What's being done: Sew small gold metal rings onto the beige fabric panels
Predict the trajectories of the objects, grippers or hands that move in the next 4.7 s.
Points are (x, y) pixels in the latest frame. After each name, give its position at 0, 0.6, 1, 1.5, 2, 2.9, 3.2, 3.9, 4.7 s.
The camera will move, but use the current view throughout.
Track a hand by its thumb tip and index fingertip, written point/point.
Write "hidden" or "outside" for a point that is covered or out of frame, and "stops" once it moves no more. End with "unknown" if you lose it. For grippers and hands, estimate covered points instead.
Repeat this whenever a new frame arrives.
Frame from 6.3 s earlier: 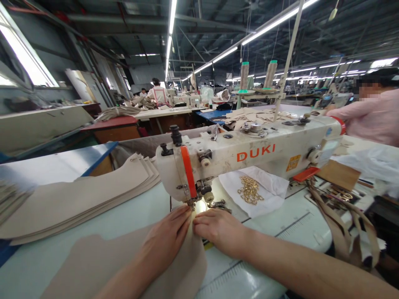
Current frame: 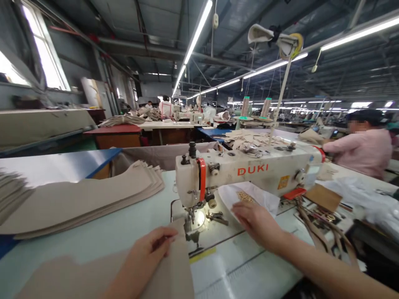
small beige fabric strip: (170, 238) (171, 237) (171, 236) (171, 236) (171, 235) (176, 243) (178, 243) (176, 246) (170, 247)
small gold metal ring: hidden hidden hidden hidden hidden (184, 243) (184, 242) (181, 246) (175, 245)
left hand: (171, 237)/(178, 236) (170, 240)/(172, 237) (171, 239)/(174, 238) (171, 242)/(174, 238) (172, 238)/(174, 237) (171, 249)/(175, 249) (172, 248)/(176, 249) (175, 249)/(175, 249) (177, 246)/(177, 246)
right hand: (235, 215)/(229, 216) (239, 201)/(239, 206) (241, 208)/(239, 210) (241, 208)/(240, 210) (238, 207)/(237, 210) (185, 252)/(187, 240) (181, 249)/(184, 245) (181, 246)/(180, 240) (174, 245)/(179, 243)

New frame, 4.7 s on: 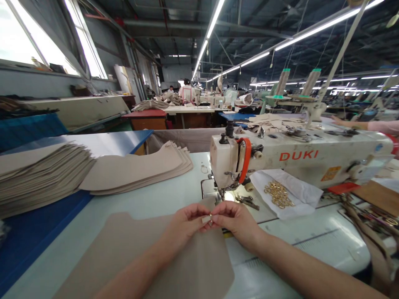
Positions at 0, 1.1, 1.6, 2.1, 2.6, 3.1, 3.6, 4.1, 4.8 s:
small beige fabric strip: (206, 219) (212, 220) (210, 218) (214, 219) (215, 215) (218, 211) (219, 216) stops
left hand: (213, 220)/(212, 219) (214, 221)/(206, 219) (211, 220)/(201, 221) (208, 216)/(209, 214) (207, 229)/(210, 210) (214, 217)/(217, 225) stops
right hand: (211, 219)/(213, 217) (214, 220)/(219, 224) (214, 221)/(215, 219) (221, 221)/(220, 225) (220, 218)/(220, 219) (219, 216)/(222, 219) (228, 220)/(225, 224) (226, 222)/(225, 226) (223, 244)/(225, 241)

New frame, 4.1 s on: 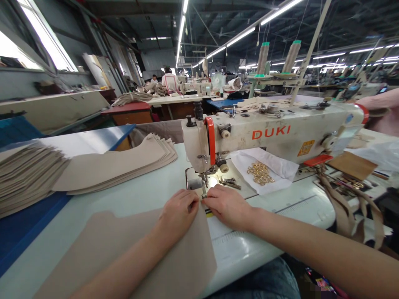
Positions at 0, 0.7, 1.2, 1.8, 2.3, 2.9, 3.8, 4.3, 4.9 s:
beige fabric panel: (125, 249) (125, 249) (125, 249) (125, 249) (125, 249) (125, 249) (125, 249) (141, 233) (143, 227)
small beige fabric strip: (200, 201) (199, 200) (199, 198) (199, 198) (200, 197) (200, 198) (198, 200) (205, 187) (205, 184)
left hand: (196, 200)/(199, 206) (196, 200)/(199, 207) (197, 199)/(200, 204) (199, 198)/(201, 204) (199, 198)/(201, 204) (198, 200)/(202, 203) (196, 204)/(203, 203) (204, 188)/(209, 188) (203, 185)/(208, 186)
right hand: (207, 205)/(207, 208) (203, 224)/(206, 222) (203, 228)/(205, 228) (202, 227)/(207, 228) (203, 228)/(207, 227) (203, 215)/(202, 214) (203, 216)/(202, 215) (210, 201)/(210, 200) (210, 197)/(210, 198)

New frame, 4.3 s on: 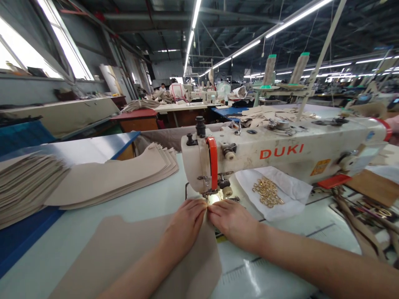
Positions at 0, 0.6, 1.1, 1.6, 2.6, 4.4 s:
beige fabric panel: (134, 256) (140, 246) (137, 251) (133, 253) (136, 249) (30, 184)
left hand: (205, 210)/(211, 209) (204, 206)/(210, 206) (205, 207)/(209, 205) (205, 212)/(209, 207) (204, 209)/(209, 204) outside
right hand: (211, 224)/(212, 223) (211, 220)/(212, 220) (212, 223)/(211, 220) (212, 229)/(210, 226) (211, 223)/(209, 221) (203, 248)/(199, 253)

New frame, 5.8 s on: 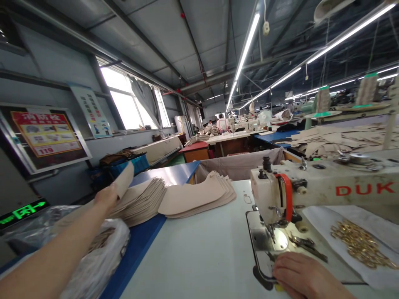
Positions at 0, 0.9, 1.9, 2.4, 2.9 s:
beige fabric panel: hidden (204, 270) (226, 293) stops
right hand: (281, 275)/(273, 283) outside/(261, 293) outside/(258, 298) outside outside

